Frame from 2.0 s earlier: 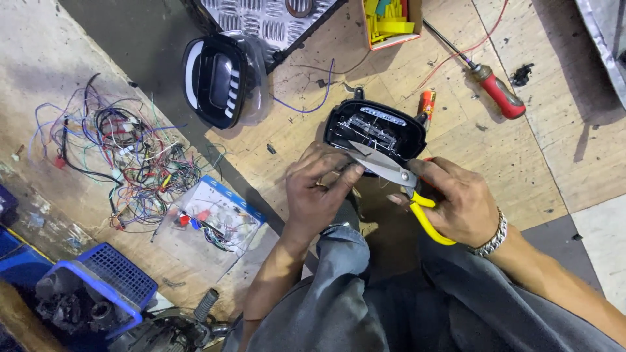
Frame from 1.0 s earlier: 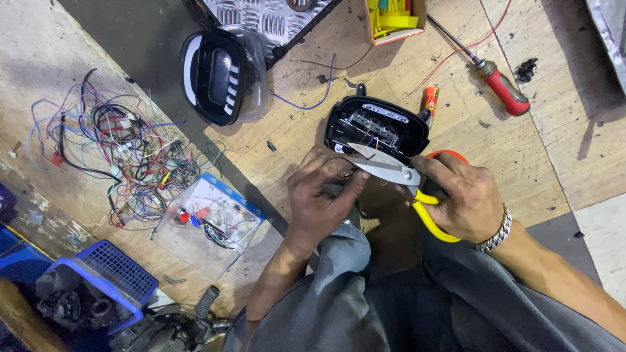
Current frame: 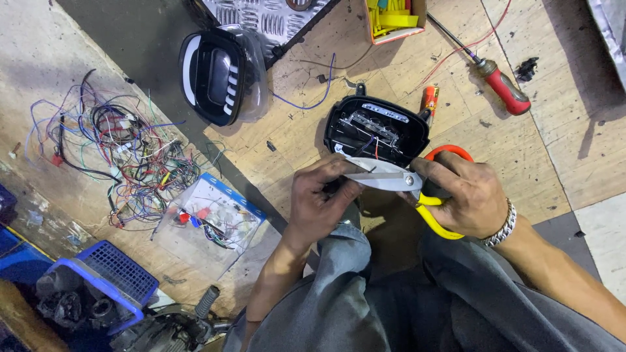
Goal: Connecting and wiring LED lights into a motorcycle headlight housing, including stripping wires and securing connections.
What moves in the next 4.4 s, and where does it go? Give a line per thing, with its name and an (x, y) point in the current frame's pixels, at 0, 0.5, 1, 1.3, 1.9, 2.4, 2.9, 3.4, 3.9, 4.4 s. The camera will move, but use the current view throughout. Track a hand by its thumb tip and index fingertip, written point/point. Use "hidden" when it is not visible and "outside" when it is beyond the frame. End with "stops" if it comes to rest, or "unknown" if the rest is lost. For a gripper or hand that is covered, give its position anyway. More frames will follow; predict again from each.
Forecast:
scissors with yellow and orange handles: (409, 181) (408, 186) (410, 201) (416, 194) (482, 107) stops
small red heat-shrink tube: hidden hidden hidden hidden hidden hidden hidden hidden (421, 79) (421, 97)
left hand: (364, 178)/(363, 174) (364, 185)/(362, 182) (369, 178)/(369, 183) (354, 170)/(362, 172) (416, 160)/(412, 156) (439, 91)/(428, 92) outside outside (414, 64)/(412, 59) (413, 85)/(410, 79)
right hand: (408, 194)/(413, 169) (407, 202)/(407, 175) (393, 219)/(392, 204) (399, 216)/(393, 189) (446, 164)/(443, 137) (426, 167)/(440, 157) (455, 114)/(454, 112) (466, 98)/(458, 101) (455, 112)/(452, 112) (448, 118)/(445, 120)

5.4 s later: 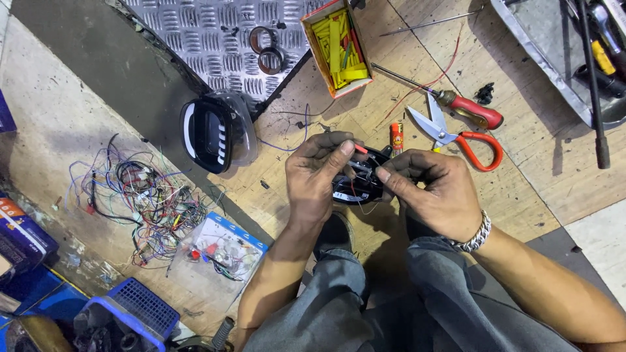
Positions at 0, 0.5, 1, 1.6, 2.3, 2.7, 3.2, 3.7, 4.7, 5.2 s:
small red heat-shrink tube: (360, 149) (360, 149) (361, 149) (364, 155) (346, 167) (350, 192) hidden hidden hidden hidden
left hand: (347, 146)/(347, 137) (346, 146)/(344, 138) (348, 146)/(346, 139) (356, 151)/(346, 127) (341, 167)/(327, 145) (348, 197)/(342, 186) (349, 196)/(346, 183) (353, 201)/(346, 190) (328, 190)/(324, 183) (343, 174)/(342, 171)
right hand: (383, 168)/(382, 172) (382, 165)/(381, 170) (379, 166)/(379, 174) (378, 160)/(374, 167) (360, 166)/(355, 172) (353, 199)/(343, 170) (353, 196)/(351, 193) (355, 199)/(354, 198) (361, 210)/(363, 215) (356, 174)/(355, 168)

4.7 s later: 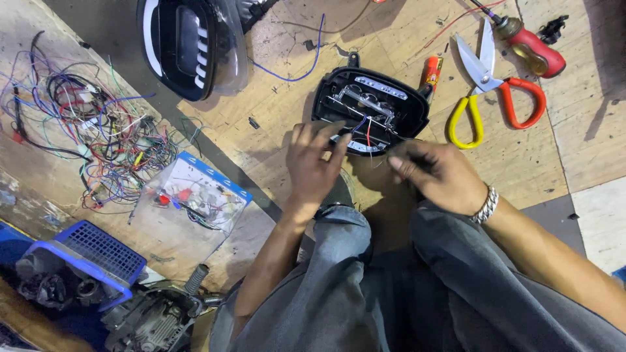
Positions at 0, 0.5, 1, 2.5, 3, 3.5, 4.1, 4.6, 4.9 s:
left hand: (352, 135)/(346, 125) (371, 115)/(373, 112) (366, 122)/(362, 110) (374, 125)/(371, 116) (370, 132)/(371, 124) (367, 126)/(364, 118) (363, 136)/(362, 128) (360, 140)/(361, 130) (353, 127)/(355, 121)
right hand: (390, 164)/(389, 170) (387, 117)/(385, 110) (380, 118)/(378, 112) (381, 123)/(381, 120) (379, 129)/(381, 121) (381, 131)/(383, 129) (369, 129)/(367, 133) (372, 147)/(369, 129) (368, 130)/(369, 128)

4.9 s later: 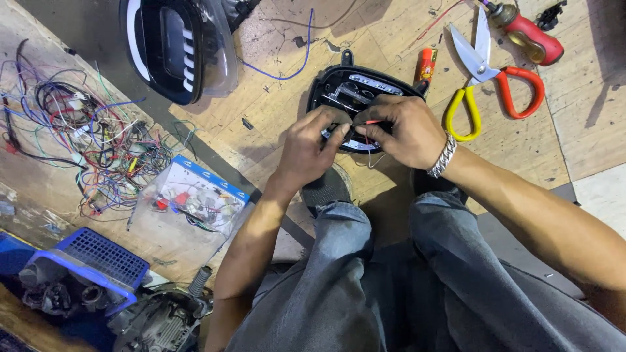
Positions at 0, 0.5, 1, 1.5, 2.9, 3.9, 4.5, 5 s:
left hand: (346, 125)/(347, 120) (355, 130)/(352, 118) (343, 137)/(353, 119) (354, 125)/(351, 120) (354, 133)/(353, 131) (349, 129)/(350, 127) (353, 147)/(351, 150) (362, 142)/(361, 140)
right hand: (361, 127)/(362, 126) (359, 126)/(365, 123) (362, 127)/(364, 124) (366, 134)/(368, 131) (369, 128)/(369, 128) (364, 129)/(367, 132) (370, 161)/(371, 153) (362, 164)/(357, 165)

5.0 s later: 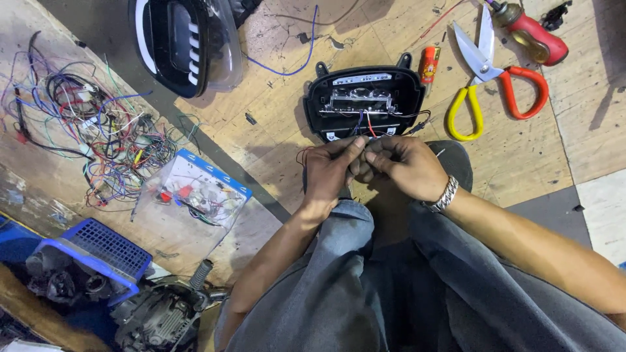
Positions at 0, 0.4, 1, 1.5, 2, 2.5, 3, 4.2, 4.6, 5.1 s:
orange lighter: (429, 66) (429, 66) (429, 66) (429, 66) (429, 66) (452, 66) (365, 128) (366, 125) (358, 126) (352, 119)
small red heat-shrink tube: hidden hidden (364, 176) (365, 136) (341, 121) stops
left hand: (363, 139)/(362, 137) (366, 140)/(363, 144) (370, 159)/(366, 159) (365, 133)/(351, 135) (341, 155)/(345, 147) (317, 131)/(316, 126) (318, 127)/(315, 125) (307, 124)/(307, 123) (301, 124)/(301, 121) (299, 125)/(299, 120)
right hand: (361, 160)/(357, 161) (359, 162)/(359, 162) (357, 195)/(361, 196) (360, 202)/(360, 203) (444, 84)/(444, 67) (450, 73)/(458, 35) (359, 133)/(360, 118) (364, 133)/(372, 121) (358, 131)/(355, 119) (341, 134)/(346, 113)

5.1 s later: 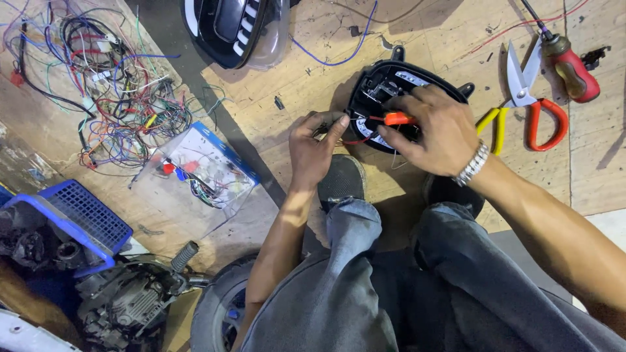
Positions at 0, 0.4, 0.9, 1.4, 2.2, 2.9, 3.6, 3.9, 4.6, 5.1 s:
orange lighter: (397, 119) (403, 122) (393, 120) (412, 127) (418, 116) (425, 122) (408, 131) (418, 137) (404, 172) (372, 158)
left hand: (345, 115)/(343, 111) (346, 115)/(342, 112) (349, 117)/(345, 113) (354, 129)/(352, 123) (406, 84)/(393, 77) (388, 106)/(377, 106) (381, 140)/(379, 136) (381, 147)/(379, 144) (400, 168)/(387, 158) (368, 146)/(378, 134)
right hand: (383, 132)/(390, 113) (392, 136)/(416, 121) (398, 128)/(406, 118) (406, 139)/(427, 125) (404, 121)/(431, 116) (405, 124)/(438, 122) (398, 142)/(419, 131) (408, 144)/(421, 139) (402, 162)/(396, 163) (394, 171)/(398, 164)

